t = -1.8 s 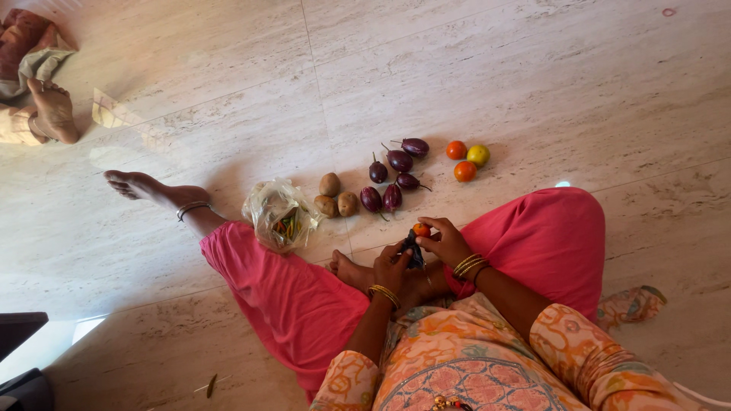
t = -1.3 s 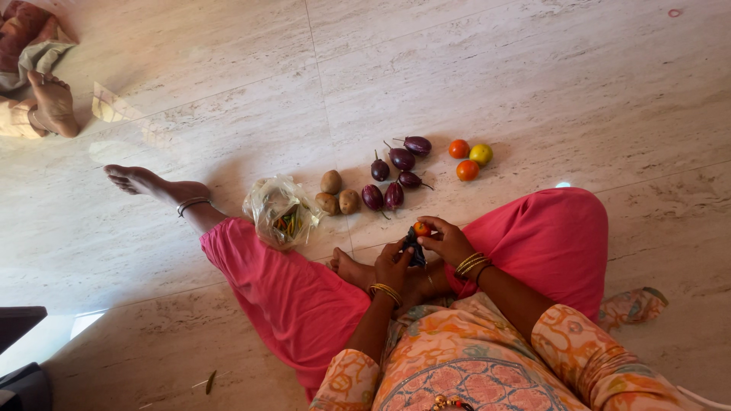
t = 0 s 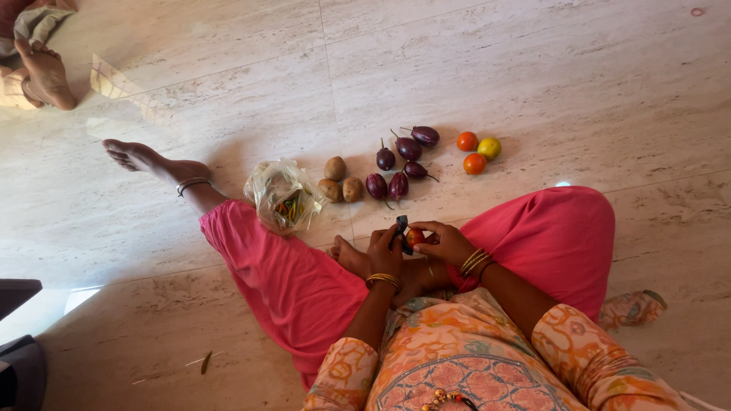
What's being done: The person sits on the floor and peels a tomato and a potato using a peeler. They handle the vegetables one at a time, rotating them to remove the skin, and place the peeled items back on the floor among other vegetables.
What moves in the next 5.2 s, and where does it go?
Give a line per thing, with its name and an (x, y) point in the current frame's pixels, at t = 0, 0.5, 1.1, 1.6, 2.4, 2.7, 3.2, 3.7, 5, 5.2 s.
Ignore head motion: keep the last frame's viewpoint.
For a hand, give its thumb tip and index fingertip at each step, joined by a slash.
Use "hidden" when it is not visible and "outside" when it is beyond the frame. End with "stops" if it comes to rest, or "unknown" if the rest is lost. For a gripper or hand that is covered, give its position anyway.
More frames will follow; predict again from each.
right hand: (417, 248)/(411, 224) (417, 248)/(412, 225) (418, 241)/(419, 223) (420, 233)/(417, 226) (418, 234)/(412, 225) (425, 227)/(419, 218) (420, 235)/(416, 222) (415, 243)/(412, 230) (419, 228)/(413, 227) (418, 233)/(411, 224)

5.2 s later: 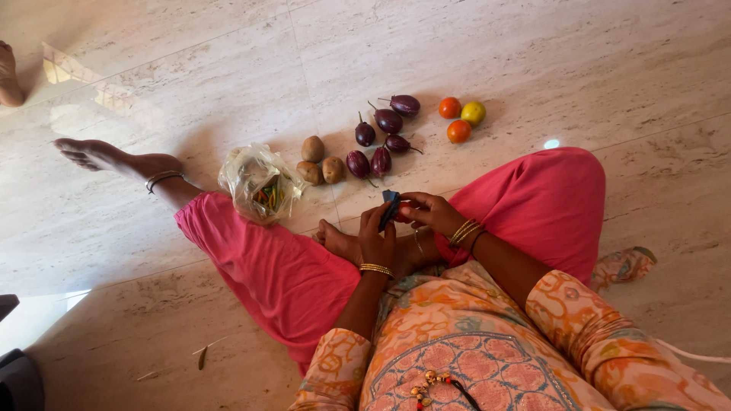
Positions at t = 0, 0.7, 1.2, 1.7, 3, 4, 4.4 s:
small red tomato: (404, 211) (402, 211) (407, 209) (411, 199) (410, 192) (401, 208) (409, 202)

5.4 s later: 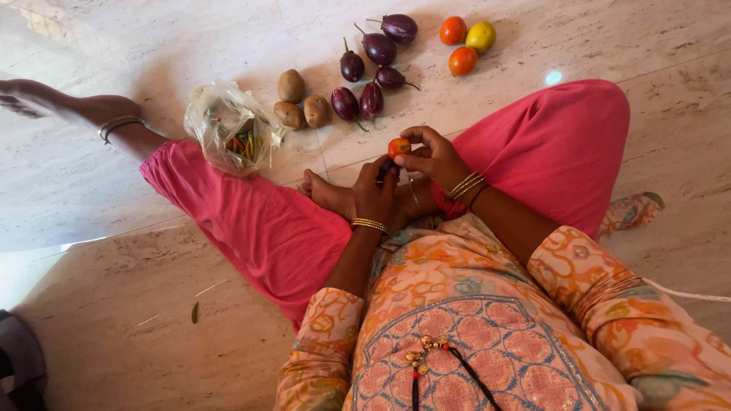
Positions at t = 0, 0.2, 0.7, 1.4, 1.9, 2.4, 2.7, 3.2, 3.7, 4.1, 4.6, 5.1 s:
small red tomato: (399, 148) (421, 121) (455, 51) (441, 52) (437, 58) stops
dark blue cloth-like peeler: (387, 168) (397, 163) (388, 153) (270, 136) (255, 142) (264, 156) (280, 170) (333, 206) (403, 221) (397, 196) (379, 175) (386, 177)
oval brown potato: hidden hidden hidden hidden (229, 123) (236, 130) (253, 142) (323, 174) (401, 184) (412, 158) (397, 170) (403, 170)
clear plastic bag of chillies: (233, 128) (233, 128) (233, 128) (221, 116) (219, 124) (230, 130) (254, 140) stops
left hand: (392, 169)/(387, 154) (394, 170)/(391, 155) (388, 169)/(382, 154) (257, 128)/(253, 126) (247, 125)/(218, 117) (256, 139)/(233, 127) (267, 136)/(260, 147) (305, 175)/(328, 177) (376, 183)/(395, 181) (398, 202)/(395, 175) (382, 184)/(376, 163) (388, 191)/(384, 167)
right hand: (402, 161)/(403, 137) (414, 134)/(425, 109) (447, 63)/(446, 37) (449, 62)/(436, 54) (465, 47)/(470, 11) (459, 53)/(460, 25) (456, 64)/(457, 37) (432, 124)/(430, 94) (403, 206)/(393, 162) (403, 173)/(408, 145) (397, 186)/(393, 161) (399, 188)/(398, 159)

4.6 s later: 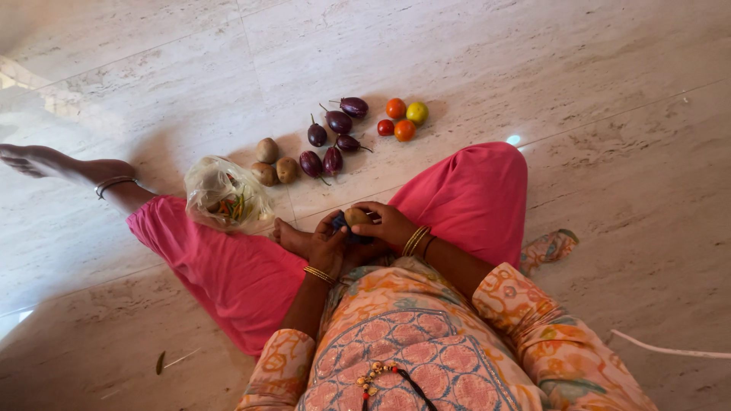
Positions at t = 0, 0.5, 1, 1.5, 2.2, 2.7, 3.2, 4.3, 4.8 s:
dark blue cloth-like peeler: (342, 223) (348, 224) (344, 225) (343, 226) (342, 224) (348, 225) (352, 223) (356, 230) (354, 217)
oval brown potato: (356, 217) (361, 217) (361, 224) (357, 228) (351, 234) (356, 224) (362, 218) (363, 225) (359, 232)
left hand: (345, 230)/(339, 212) (349, 236)/(347, 215) (343, 235)/(342, 220) (341, 232)/(344, 222) (337, 231)/(343, 220) (353, 237)/(351, 218) (359, 238)/(354, 217) (362, 239)/(363, 223) (351, 230)/(355, 219)
right hand: (356, 231)/(354, 210) (358, 233)/(358, 208) (357, 242)/(358, 213) (355, 247)/(354, 214) (353, 254)/(347, 220) (358, 242)/(354, 211) (364, 233)/(363, 206) (365, 238)/(363, 210) (363, 247)/(360, 215)

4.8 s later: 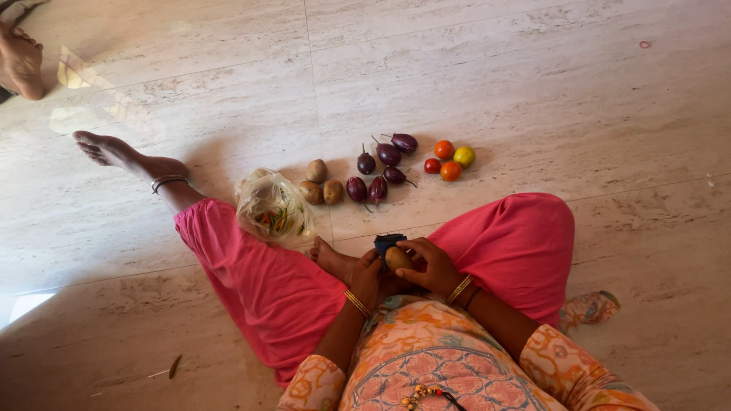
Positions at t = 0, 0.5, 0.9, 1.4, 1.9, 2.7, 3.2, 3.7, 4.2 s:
dark blue cloth-like peeler: (387, 245) (388, 243) (387, 250) (389, 254) (385, 246) (384, 252) (393, 259) (397, 251) (404, 252)
oval brown potato: (397, 259) (402, 253) (405, 251) (406, 247) (402, 256) (402, 257) (410, 250) (401, 260) (406, 261)
left hand: (383, 257)/(389, 247) (389, 257)/(395, 250) (390, 261)/(394, 251) (393, 262)/(397, 254) (384, 257)/(388, 249) (383, 258)/(391, 254) (392, 263)/(400, 261) (397, 263)/(404, 252) (403, 265)/(410, 253)
right hand: (400, 274)/(400, 243) (402, 268)/(403, 240) (411, 251)/(407, 236) (404, 264)/(408, 231) (401, 270)/(404, 241) (401, 277)/(403, 242) (404, 265)/(412, 236) (399, 278)/(403, 242) (404, 280)/(408, 242)

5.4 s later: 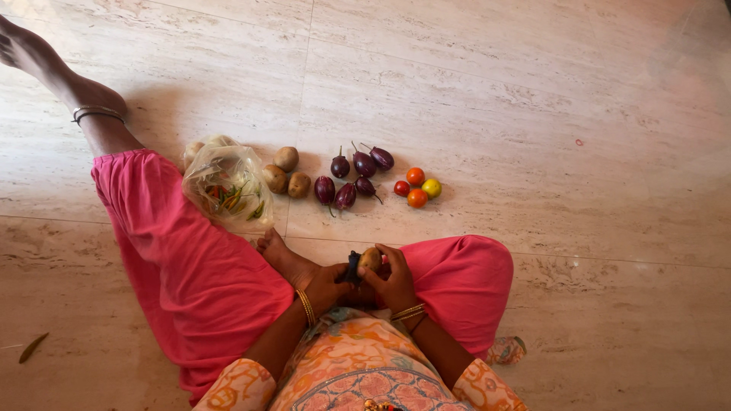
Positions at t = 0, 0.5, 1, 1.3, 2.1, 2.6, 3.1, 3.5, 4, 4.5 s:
oval brown potato: (369, 261) (371, 260) (357, 274) (369, 259) (369, 253) (364, 259) (365, 258) (372, 256) (371, 259) (363, 264)
right hand: (361, 272)/(377, 245) (362, 273)/(376, 243) (350, 289)/(361, 253) (360, 273)/(376, 243) (363, 269)/(380, 241) (364, 270)/(373, 246) (361, 274)/(371, 244) (363, 269)/(377, 245) (362, 272)/(374, 248) (361, 273)/(371, 250)

